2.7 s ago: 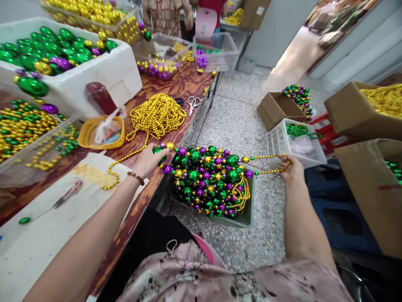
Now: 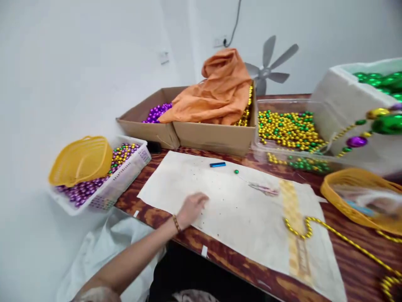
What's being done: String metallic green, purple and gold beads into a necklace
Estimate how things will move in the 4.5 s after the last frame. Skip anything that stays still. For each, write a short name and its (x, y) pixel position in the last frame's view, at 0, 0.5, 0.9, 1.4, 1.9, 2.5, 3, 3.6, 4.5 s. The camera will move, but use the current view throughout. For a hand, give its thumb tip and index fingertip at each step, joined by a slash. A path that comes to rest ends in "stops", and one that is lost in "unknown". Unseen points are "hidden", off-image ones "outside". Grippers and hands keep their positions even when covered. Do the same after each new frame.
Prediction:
long gold bead strand: (339, 237) (339, 237) (339, 237) (339, 237) outside outside outside outside outside
left hand: (204, 202)/(208, 204) (167, 161)/(167, 161) unknown

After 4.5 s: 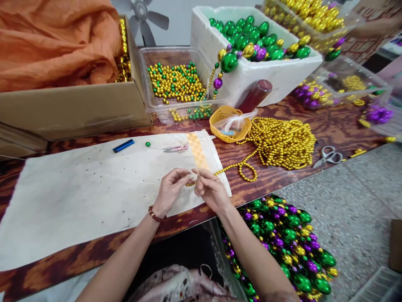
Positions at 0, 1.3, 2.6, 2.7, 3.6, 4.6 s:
long gold bead strand: (278, 143) (275, 144) (283, 148) (285, 148) (150, 220) (130, 251)
left hand: (192, 178)/(191, 176) (187, 176)/(189, 178) (170, 176)/(176, 173) (174, 184)/(176, 187) (3, 228)/(8, 239) (4, 298)/outside
right hand: (199, 179)/(192, 172) (189, 172)/(186, 175) (174, 183)/(169, 186) (175, 185)/(171, 186) (194, 223)/(193, 215) (135, 248)/(142, 242)

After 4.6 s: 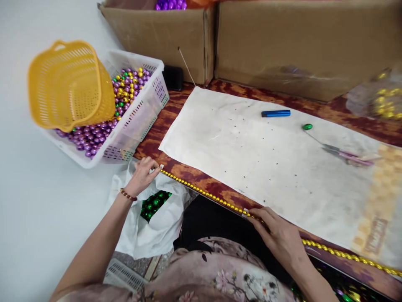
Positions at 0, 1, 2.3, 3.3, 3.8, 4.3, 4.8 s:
long gold bead strand: (251, 216) (318, 246) (264, 226) outside outside outside outside
short gold bead strand: hidden hidden hidden (261, 163) (283, 179) (274, 171) (223, 89)
left hand: (160, 167)/(157, 173) (159, 167)/(156, 170) (160, 167)/(157, 172) (378, 208)/(351, 208) (347, 182)/(314, 183) (352, 191)/(322, 195) (283, 140)/(261, 150)
right hand: (253, 217)/(248, 212) (244, 217)/(246, 216) (250, 216)/(247, 217) outside outside (391, 195)/(364, 199) outside

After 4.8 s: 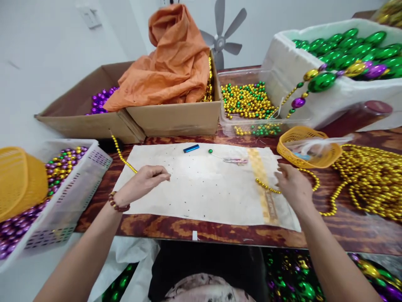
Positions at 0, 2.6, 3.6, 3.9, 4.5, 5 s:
long gold bead strand: (371, 180) outside stops
short gold bead strand: (124, 160) hidden (147, 182) stops
pink thread snips: (236, 161) hidden (285, 174) (270, 179) (258, 167) (254, 159)
thin white thread: hidden hidden (230, 196) (213, 195) stops
left hand: (172, 174)/(169, 183) (236, 177)/(231, 176) (240, 168)/(239, 170) (212, 155)/(210, 155) (242, 154)/(248, 156) (248, 152)/(249, 154)
right hand: (274, 170)/(272, 167) (276, 111)/(271, 110) (285, 179)/(281, 174) (274, 183)/(269, 179) (263, 171)/(258, 168) (259, 161)/(256, 162)

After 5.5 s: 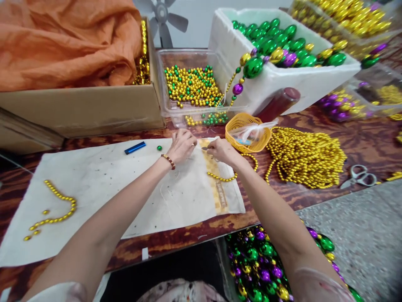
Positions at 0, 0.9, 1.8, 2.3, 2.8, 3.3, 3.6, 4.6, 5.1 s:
pink thread snips: (208, 148) (196, 165) (186, 162) (172, 159) (209, 148) hidden hidden hidden hidden
long thin beading needle: (174, 156) (174, 156) (174, 156) (174, 156) (174, 156) (185, 157) hidden hidden hidden
thin white thread: (165, 195) (170, 203) (166, 198) (163, 199) (165, 203) (168, 198) hidden hidden hidden
left hand: (192, 146)/(195, 146) (176, 175)/(176, 176) (163, 174)/(164, 177) (160, 175)/(160, 178) (173, 164)/(175, 164) (171, 147)/(173, 149) (156, 203)/(153, 205) unknown
right hand: (209, 151)/(206, 155) (197, 170)/(195, 165) (186, 164)/(184, 160) (172, 162)/(170, 159) (210, 151)/(210, 148) (199, 155)/(199, 156) (190, 158)/(189, 159) unknown

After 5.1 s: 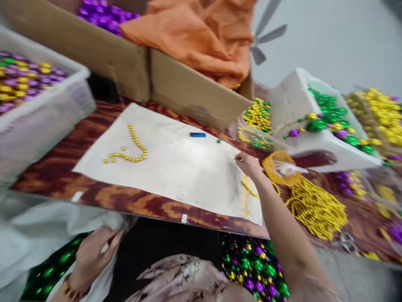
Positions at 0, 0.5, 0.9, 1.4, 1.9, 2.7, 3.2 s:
long thin beading needle: hidden (219, 190) (211, 185) (206, 181) (213, 182) (211, 185) (210, 185)
thin white thread: hidden (220, 196) (233, 187) (237, 187) (215, 188) (213, 191) (212, 190)
left hand: (120, 229)/(121, 233) (216, 192)/(218, 191) (210, 189)/(211, 190) (208, 186)/(207, 186) (215, 190)/(214, 184) (210, 191)/(214, 185) (209, 191)/(213, 184)
right hand: (239, 162)/(235, 161) (223, 192)/(219, 195) (239, 181)/(236, 185) (240, 183)/(238, 185) (220, 187)/(221, 191) stops

